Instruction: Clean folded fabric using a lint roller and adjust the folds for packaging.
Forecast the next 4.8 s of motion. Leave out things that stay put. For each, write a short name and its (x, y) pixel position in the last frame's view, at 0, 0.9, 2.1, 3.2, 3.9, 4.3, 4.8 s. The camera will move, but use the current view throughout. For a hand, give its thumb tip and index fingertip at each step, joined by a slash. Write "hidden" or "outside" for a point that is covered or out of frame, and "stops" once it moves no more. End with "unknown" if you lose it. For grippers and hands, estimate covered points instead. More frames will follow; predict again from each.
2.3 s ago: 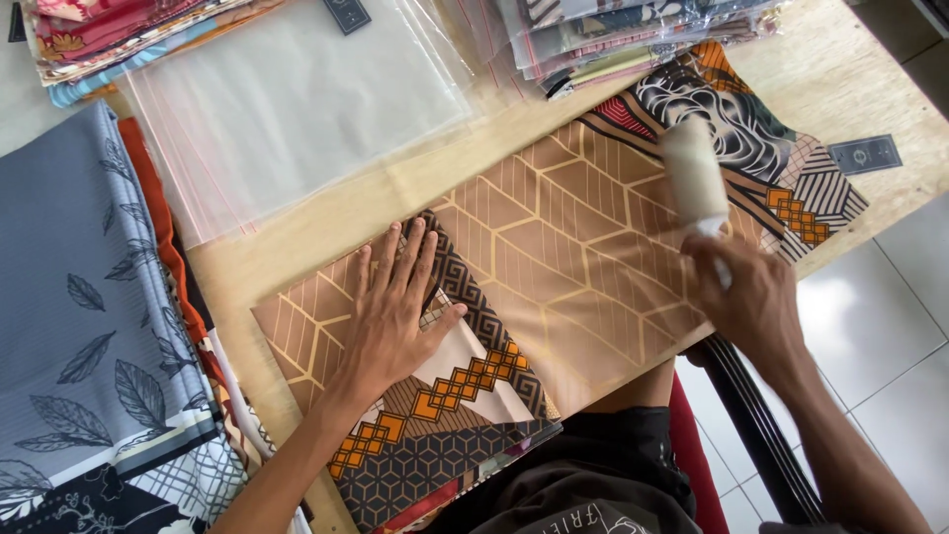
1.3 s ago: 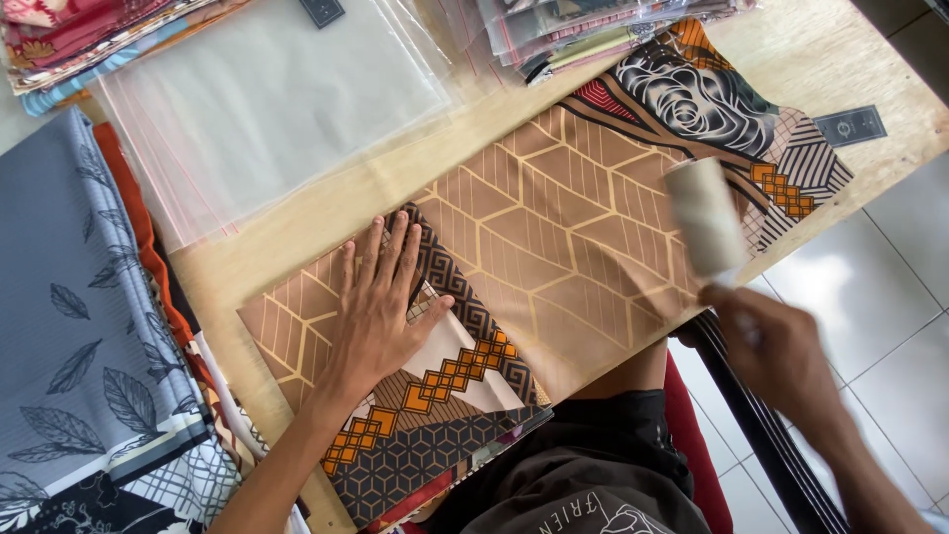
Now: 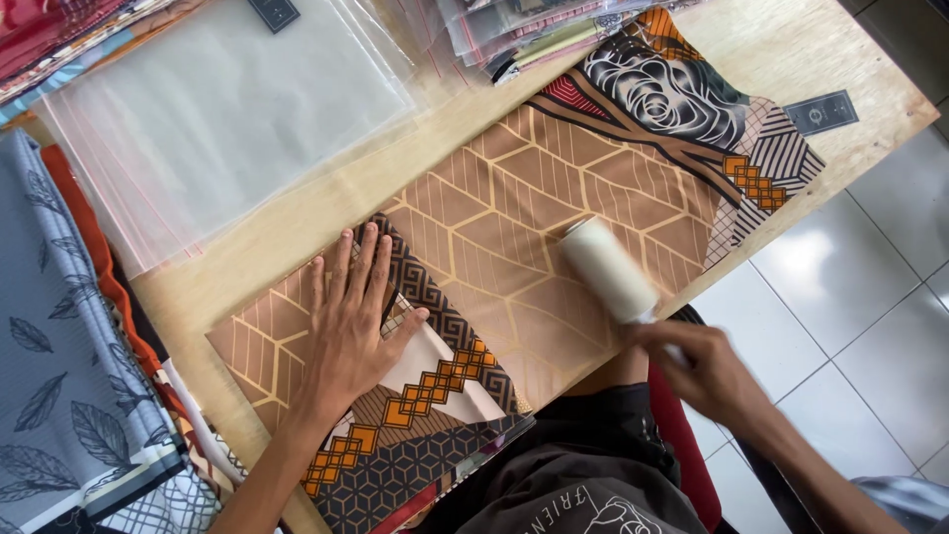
white lint roller: (611, 271) (585, 228) (708, 42) (531, 131) (618, 83) (475, 231) (353, 194)
left hand: (428, 313)/(389, 239) (425, 314)/(385, 240) (430, 318)/(393, 246) (427, 317)/(389, 244) (427, 317)/(386, 244) (511, 424)/(496, 338) (522, 436)/(536, 384)
right hand: (651, 348)/(624, 342) (632, 309)/(609, 294) (704, 125)/(702, 115) (544, 232)/(518, 228) (622, 165)/(595, 161) (551, 263)/(556, 251) (420, 193)/(414, 172)

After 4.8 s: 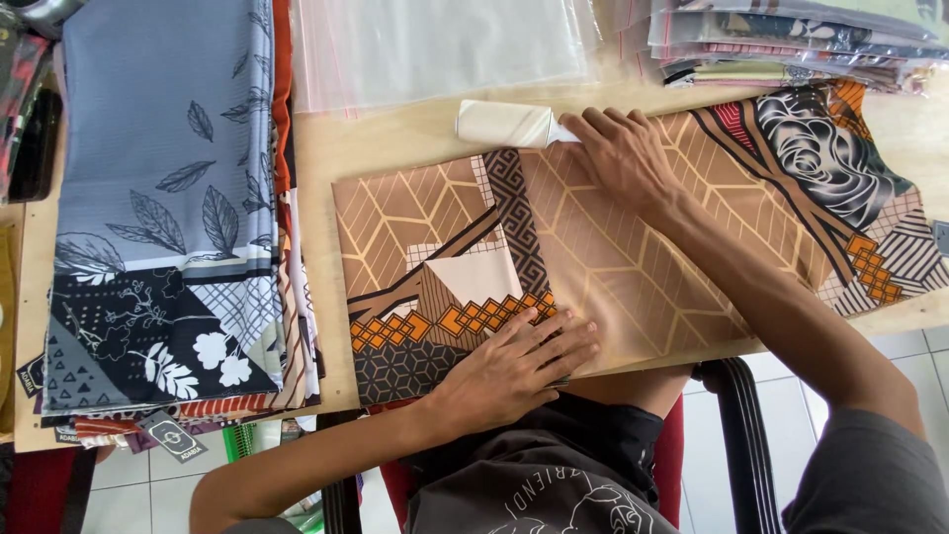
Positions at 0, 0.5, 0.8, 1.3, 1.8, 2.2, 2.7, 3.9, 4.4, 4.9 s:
white lint roller: (509, 125) (583, 193) (553, 86) (348, 249) (311, 254) (286, 231) (174, 159) (583, 72) (553, 108) (506, 137)
brown and orange patterned fabric: (630, 245) (630, 245) (630, 245) (630, 245) (594, 253) (569, 253) (489, 260) (615, 236) stops
left hand: (558, 392)/(597, 350) (546, 392)/(584, 352) (531, 413)/(544, 343) (392, 370)/(343, 319) (380, 371)/(338, 321) (337, 373)/(342, 344) (231, 369)/(246, 353) (605, 314)/(622, 292) (628, 330)/(656, 314) (611, 354)/(641, 298)
right hand: (565, 148)/(568, 129) (643, 205)/(639, 186) (605, 129)/(607, 101) (386, 207)/(341, 194) (353, 204)/(323, 207) (324, 179)/(290, 182) (257, 109)/(212, 109) (614, 99)/(621, 107) (609, 119)/(601, 108) (567, 186)/(555, 170)

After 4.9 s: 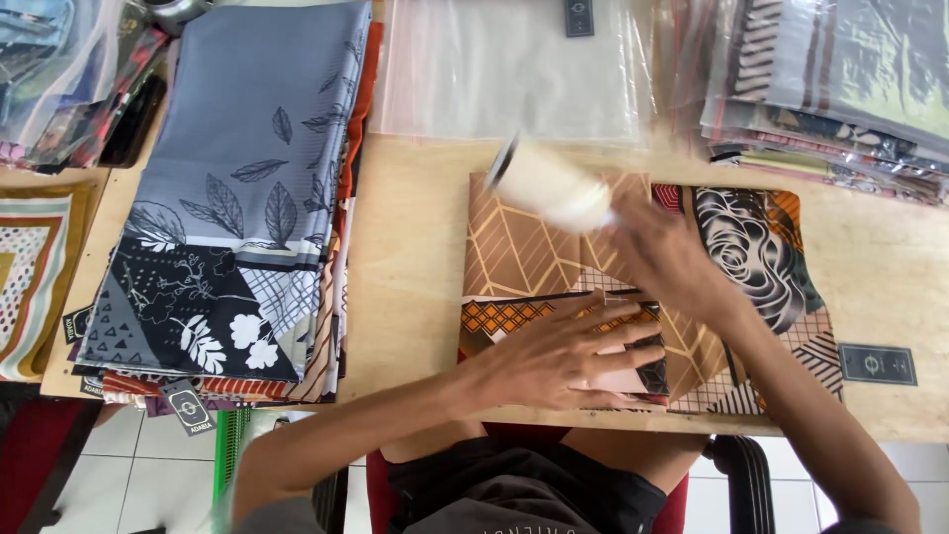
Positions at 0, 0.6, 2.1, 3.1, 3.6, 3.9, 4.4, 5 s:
white lint roller: (552, 185) (499, 173) (656, 252) (646, 283) (625, 173) (647, 176) (639, 259) (555, 214)
left hand: (620, 408)/(658, 358) (579, 394)/(619, 347) (631, 247)/(651, 227) (636, 428)/(686, 381) (634, 423)/(681, 405) (648, 416)/(663, 402) (654, 421)/(681, 394) (597, 403)/(638, 358)
right hand: (601, 239)/(592, 223) (544, 189)/(549, 177) (708, 279)/(709, 262) (690, 330)/(698, 307) (668, 200)/(676, 190) (691, 211)/(695, 194) (699, 268)/(693, 247) (615, 247)/(610, 225)

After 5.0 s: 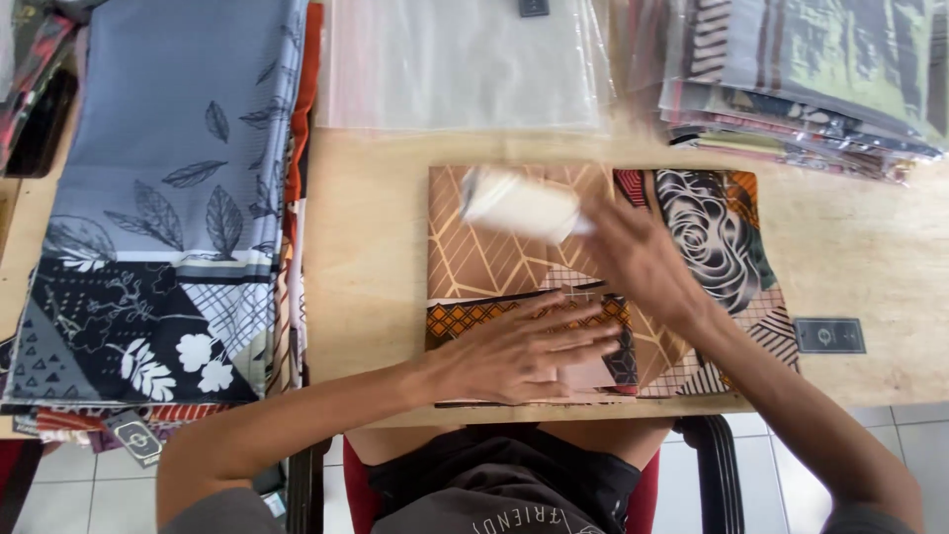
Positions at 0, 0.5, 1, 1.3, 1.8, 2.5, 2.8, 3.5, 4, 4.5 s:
white lint roller: (523, 205) (451, 157) (457, 244) (455, 336) (442, 288) (553, 183) (546, 185) (610, 204) (755, 190) (731, 205)
left hand: (576, 397)/(614, 349) (545, 392)/(578, 345) (495, 200)/(514, 190) (489, 187)/(504, 172) (487, 186)/(503, 171) (506, 220)/(509, 175) (513, 236)/(503, 182) (573, 272)/(574, 199) (591, 279)/(589, 204) (605, 271)/(600, 188)
right hand: (586, 236)/(579, 214) (502, 175)/(504, 161) (515, 252)/(511, 233) (512, 346)/(511, 329) (497, 306)/(493, 289) (569, 270)/(552, 264) (560, 256)/(546, 250) (618, 274)/(606, 263) (734, 260)/(715, 252) (722, 273)/(702, 268)

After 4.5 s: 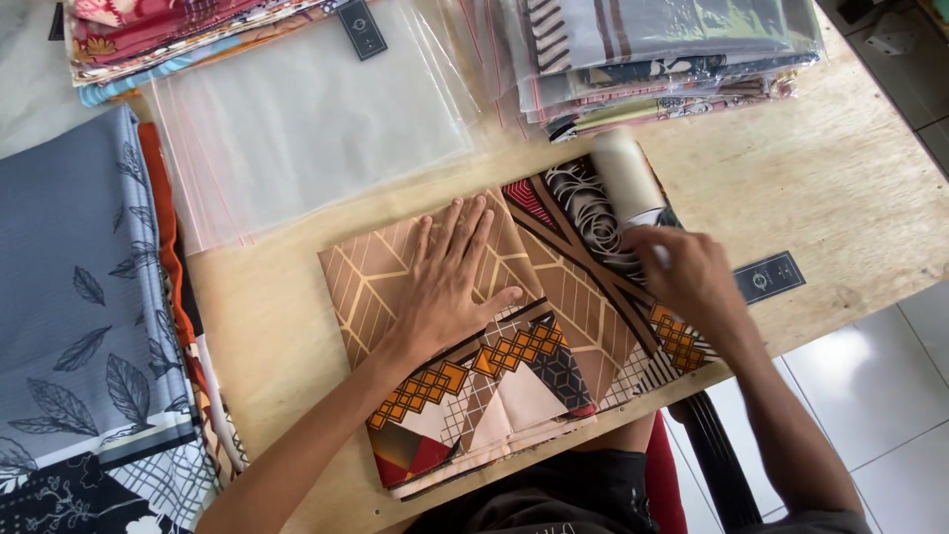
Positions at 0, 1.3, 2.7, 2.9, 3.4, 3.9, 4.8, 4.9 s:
white lint roller: (629, 179) (681, 269) (695, 327) (751, 306) (583, 204) (551, 202) (260, 261) (249, 273)
left hand: (524, 296)/(491, 213) (523, 296)/(492, 210) (521, 294)/(494, 212) (521, 295)/(492, 211) (525, 300)/(490, 215) (524, 299)/(489, 214) (379, 405)/(340, 358) (380, 407)/(346, 358)
right hand: (643, 250)/(624, 250) (687, 356)/(668, 338) (711, 418)/(690, 405) (747, 395)/(726, 382) (619, 260)/(602, 268) (581, 265)/(569, 269) (345, 260)/(335, 255) (337, 265)/(321, 264)

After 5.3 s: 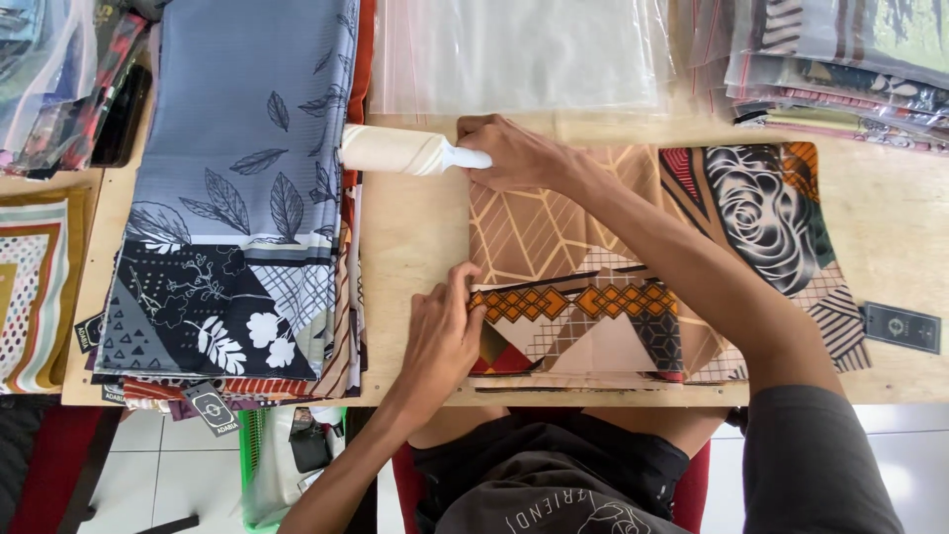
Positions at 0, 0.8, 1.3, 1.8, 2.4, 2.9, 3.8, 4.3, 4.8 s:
white lint roller: (399, 150) (657, 211) (640, 167) (651, 211) (670, 378) (669, 395) (639, 132) (503, 222) (500, 137)
brown and orange patterned fabric: (655, 267) (681, 270) (673, 274) stops
left hand: (479, 313)/(480, 274) (695, 417)/(716, 342) (704, 425)/(727, 361) (693, 262)/(736, 211) (661, 225)/(689, 185) (661, 227)/(691, 185) (701, 430)/(743, 368) (602, 366)/(628, 315) (598, 362)/(628, 312)
right hand: (473, 172)/(473, 171) (704, 253)/(699, 230) (691, 180)/(696, 162) (718, 233)/(713, 205) (738, 378)/(727, 359) (741, 407)/(728, 386) (686, 158)/(682, 136) (558, 225)/(553, 208) (555, 159)/(549, 139)

